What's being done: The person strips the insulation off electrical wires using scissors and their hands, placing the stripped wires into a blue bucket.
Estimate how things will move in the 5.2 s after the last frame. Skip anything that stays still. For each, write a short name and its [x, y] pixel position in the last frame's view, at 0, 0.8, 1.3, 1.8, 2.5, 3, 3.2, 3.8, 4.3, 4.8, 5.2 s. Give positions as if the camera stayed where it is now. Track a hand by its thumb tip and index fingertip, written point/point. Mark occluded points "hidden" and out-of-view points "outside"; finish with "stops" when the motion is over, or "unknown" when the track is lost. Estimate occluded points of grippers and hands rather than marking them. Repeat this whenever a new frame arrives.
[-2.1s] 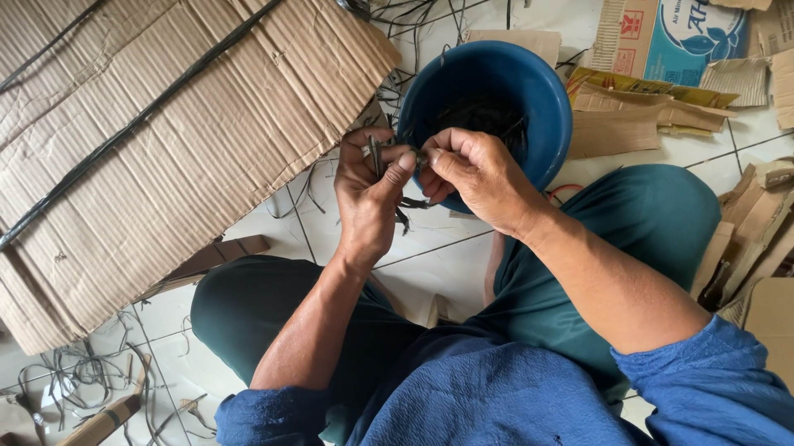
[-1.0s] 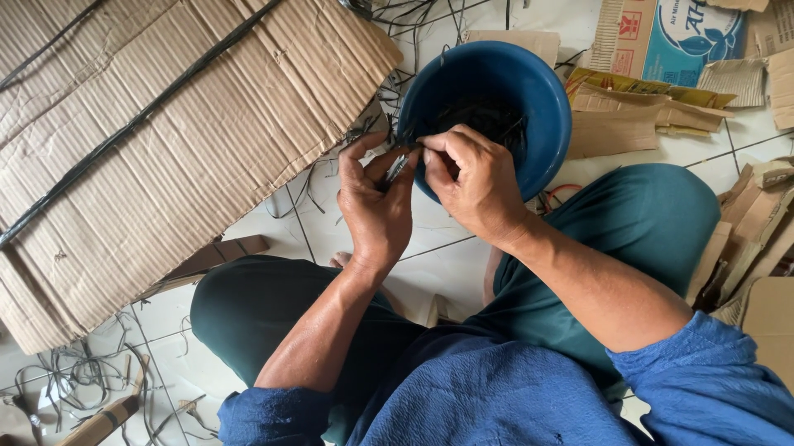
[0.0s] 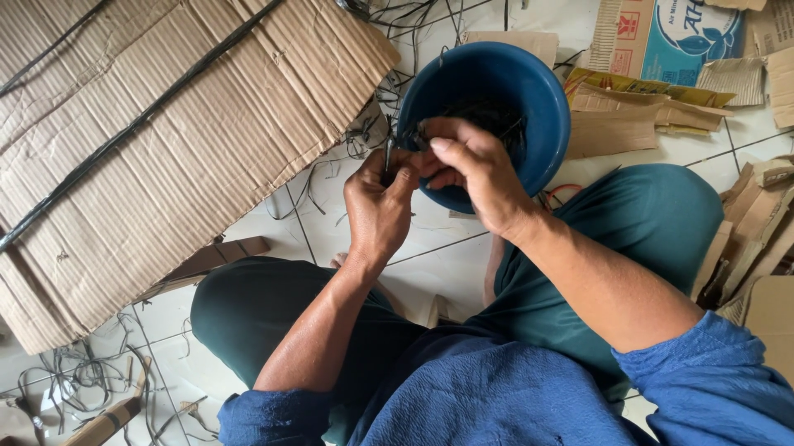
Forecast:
bundle of black strips: [397, 151] [428, 166] [424, 169] [418, 183] [410, 171] [417, 176] [417, 176] [416, 166] [415, 169] [410, 171] [405, 177]
left hand: [414, 162]/[420, 163] [436, 174]/[437, 183] [436, 175]/[436, 184] [431, 164]/[416, 183] [435, 169]/[429, 181] [429, 166]/[422, 172] [420, 161]/[421, 169] [419, 157]/[418, 175] [420, 158]/[414, 177] [411, 160]/[410, 172] [408, 161]/[414, 164]
right hand: [431, 141]/[419, 134] [451, 106]/[445, 129] [462, 95]/[461, 124] [473, 82]/[474, 115] [425, 138]/[419, 130] [426, 138]/[426, 144] [429, 134]/[426, 139] [439, 129]/[431, 127] [435, 135]/[440, 147] [446, 125]/[437, 131] [442, 134]/[437, 141]

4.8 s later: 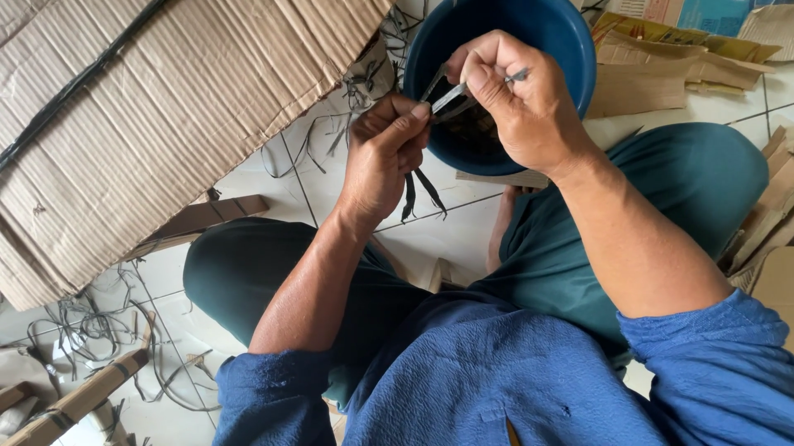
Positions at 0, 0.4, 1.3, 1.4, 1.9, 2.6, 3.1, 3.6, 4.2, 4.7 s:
bundle of black strips: [422, 124] [416, 130] [379, 149] [381, 150] [376, 147] [389, 111] [417, 115] [400, 128] stops
left hand: [423, 111]/[421, 125] [419, 113]/[426, 117] [352, 97]/[356, 114] [349, 96]/[357, 107] [345, 94]/[352, 111] [416, 103]/[415, 95] [445, 114]/[444, 135] [431, 116]/[434, 138] [426, 109]/[429, 134] [444, 116]/[440, 125]
right hand: [467, 68]/[455, 76] [461, 78]/[454, 88] [419, 187]/[415, 185] [412, 201]/[417, 190] [430, 168]/[446, 189] [474, 115]/[486, 147] [454, 103]/[459, 127] [460, 90]/[470, 125] [456, 94]/[464, 107] [480, 61]/[480, 122]

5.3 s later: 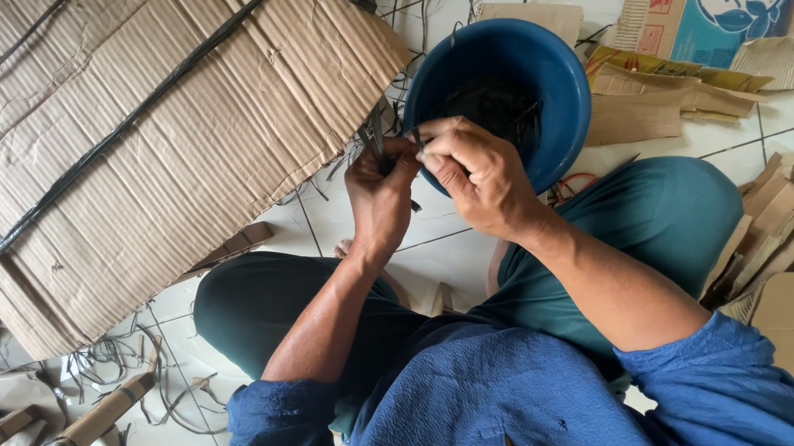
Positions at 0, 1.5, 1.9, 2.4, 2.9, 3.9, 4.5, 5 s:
bundle of black strips: [387, 154] [421, 141] [398, 146] [390, 149] [392, 148] [393, 146] stops
left hand: [419, 144]/[424, 150] [442, 145]/[441, 163] [439, 147]/[437, 156] [418, 144]/[423, 149] [423, 146]/[431, 152] [421, 143]/[426, 154] [425, 139]/[432, 153] [424, 142]/[432, 153]
right hand: [425, 149]/[424, 160] [437, 134]/[436, 145] [439, 129]/[438, 127] [432, 139]/[432, 134] [440, 142]/[431, 137] [435, 150]/[425, 146] [441, 137]/[437, 132] [457, 110]/[457, 116]

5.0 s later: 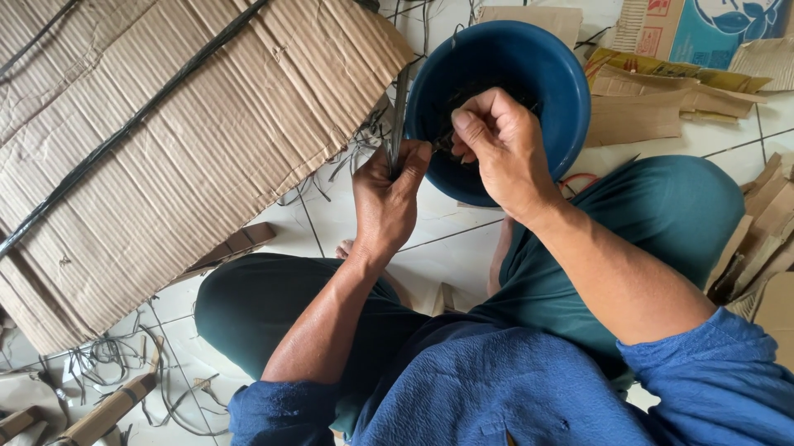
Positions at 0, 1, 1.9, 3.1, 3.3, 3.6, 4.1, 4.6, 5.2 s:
bundle of black strips: [397, 149] [390, 153] [385, 153] [403, 148] [404, 149] [406, 148] [392, 153] [390, 150] [378, 154]
left hand: [422, 147]/[431, 157] [429, 146]/[429, 156] [406, 151]/[405, 147] [424, 154]/[420, 169] [430, 160]/[424, 178] [421, 152]/[424, 173] [402, 156]/[413, 179] [406, 145]/[418, 172] [401, 144]/[410, 168]
right hand: [455, 115]/[455, 120] [427, 148]/[428, 137] [425, 170]/[423, 171] [431, 155]/[430, 157] [429, 159]/[427, 160] [429, 160]/[433, 164] [425, 163]/[431, 170] [444, 130]/[441, 142] [436, 120]/[445, 142]

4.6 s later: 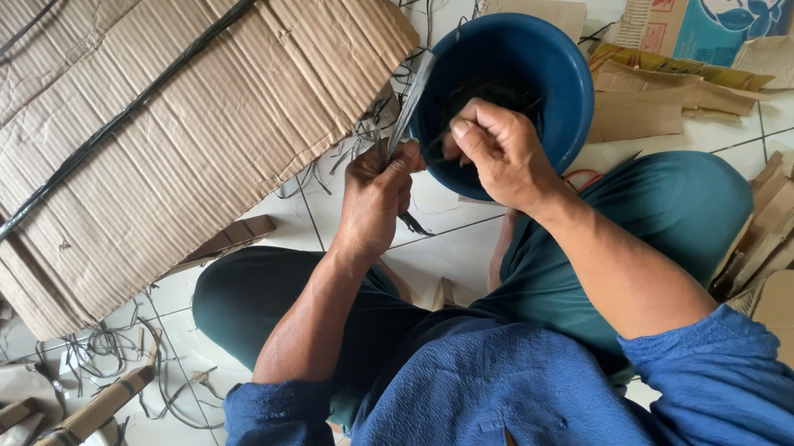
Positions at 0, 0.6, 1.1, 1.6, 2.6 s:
bundle of black strips: [395, 146] [382, 150] [375, 164] [344, 192] [264, 212]
left hand: [411, 141]/[422, 169] [406, 140]/[414, 165] [403, 157]/[414, 140] [314, 150]/[340, 145] [218, 186]/[234, 162]
right hand: [450, 126]/[447, 139] [441, 116]/[450, 139] [522, 56]/[509, 73] [447, 128]/[448, 139] [444, 193]/[455, 168]

